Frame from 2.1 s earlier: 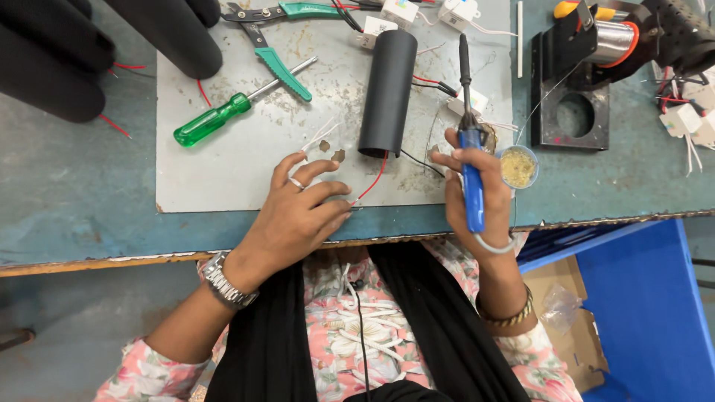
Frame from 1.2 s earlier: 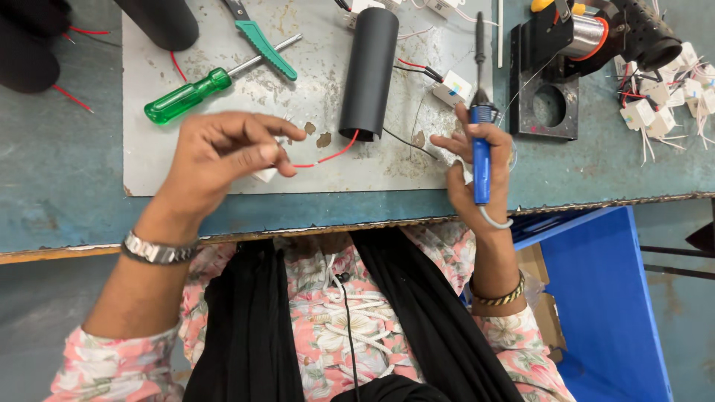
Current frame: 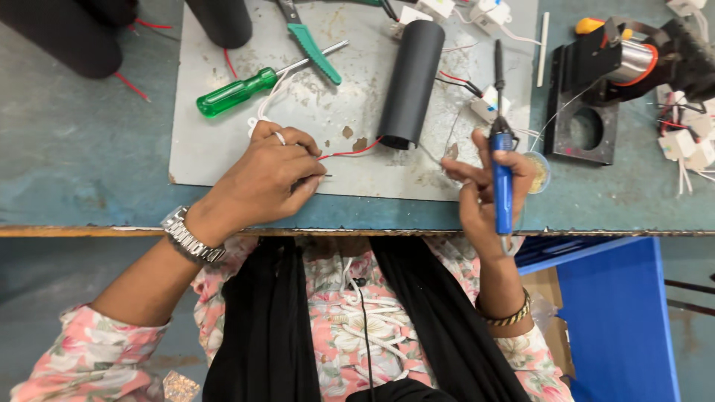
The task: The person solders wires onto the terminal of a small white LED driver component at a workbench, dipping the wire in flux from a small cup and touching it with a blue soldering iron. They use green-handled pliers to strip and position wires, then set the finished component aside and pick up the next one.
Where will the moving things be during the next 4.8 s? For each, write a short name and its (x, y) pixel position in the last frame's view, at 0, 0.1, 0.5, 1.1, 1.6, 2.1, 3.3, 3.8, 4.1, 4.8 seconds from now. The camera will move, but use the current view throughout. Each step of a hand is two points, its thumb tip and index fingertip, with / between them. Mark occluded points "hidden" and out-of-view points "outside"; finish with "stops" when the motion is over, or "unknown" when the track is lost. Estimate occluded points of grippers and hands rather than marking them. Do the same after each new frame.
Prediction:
blue soldering iron: (502, 143) (492, 147) (447, 153) (429, 147) (414, 147) (411, 148) (523, 204) (508, 246) (499, 244) (462, 246)
black tube with wires: (411, 84) (410, 84) (410, 81) (415, 82) (413, 82) (416, 80) (423, 93) stops
small white LED driver: (259, 131) (260, 128) (269, 133) (283, 145) (296, 152) (299, 147) (304, 133) (306, 132) stops
left hand: (316, 183)/(319, 177) (319, 180)/(320, 175) (335, 176)/(331, 176) (346, 185)/(338, 179) (355, 195)/(350, 192) (355, 196)/(358, 189) (351, 192)/(364, 186) (354, 193)/(366, 187) (352, 193)/(360, 190) (354, 193)/(368, 188)
right hand: (470, 182)/(499, 157) (462, 189)/(489, 164) (414, 189)/(440, 170) (400, 182)/(423, 162) (385, 177)/(408, 161) (383, 181)/(408, 162) (493, 221)/(523, 214) (532, 255)/(530, 240) (517, 245)/(528, 237) (462, 241)/(463, 233)

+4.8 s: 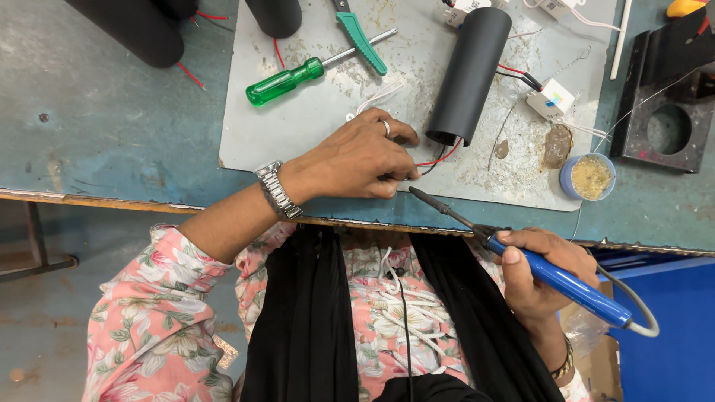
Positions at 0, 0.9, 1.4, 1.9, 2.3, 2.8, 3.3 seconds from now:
blue soldering iron: (508, 247) (501, 241) (495, 240) (517, 249) (513, 251) (512, 249) (512, 257)
small white LED driver: (352, 119) (355, 119) (355, 119) (359, 126) (360, 130) (360, 128) (363, 144)
left hand: (394, 185)/(409, 180) (394, 188)/(408, 182) (394, 188)/(408, 182) (398, 194)/(415, 188) (399, 195)/(415, 190) (399, 192)/(416, 188) (399, 206)/(413, 196)
right hand: (508, 242)/(511, 233) (502, 234)/(503, 229) (492, 230)/(498, 228) (521, 242)/(523, 240) (517, 243)/(526, 255) (517, 241)/(523, 249) (518, 250)/(519, 250)

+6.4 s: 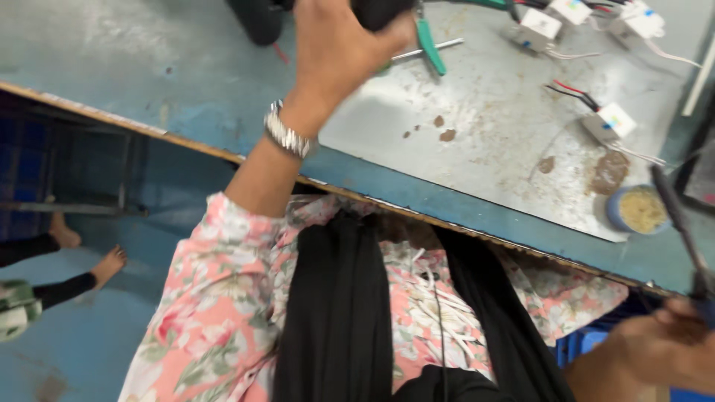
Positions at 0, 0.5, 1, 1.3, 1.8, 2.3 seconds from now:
blue soldering iron: (704, 293) (664, 295) (658, 288) (687, 263) (695, 247) outside
right hand: outside/(686, 313) (695, 319)/(698, 302) (683, 314)/(687, 296) (664, 289)/(706, 268) (668, 271)/(691, 246) (692, 293)/(682, 266)

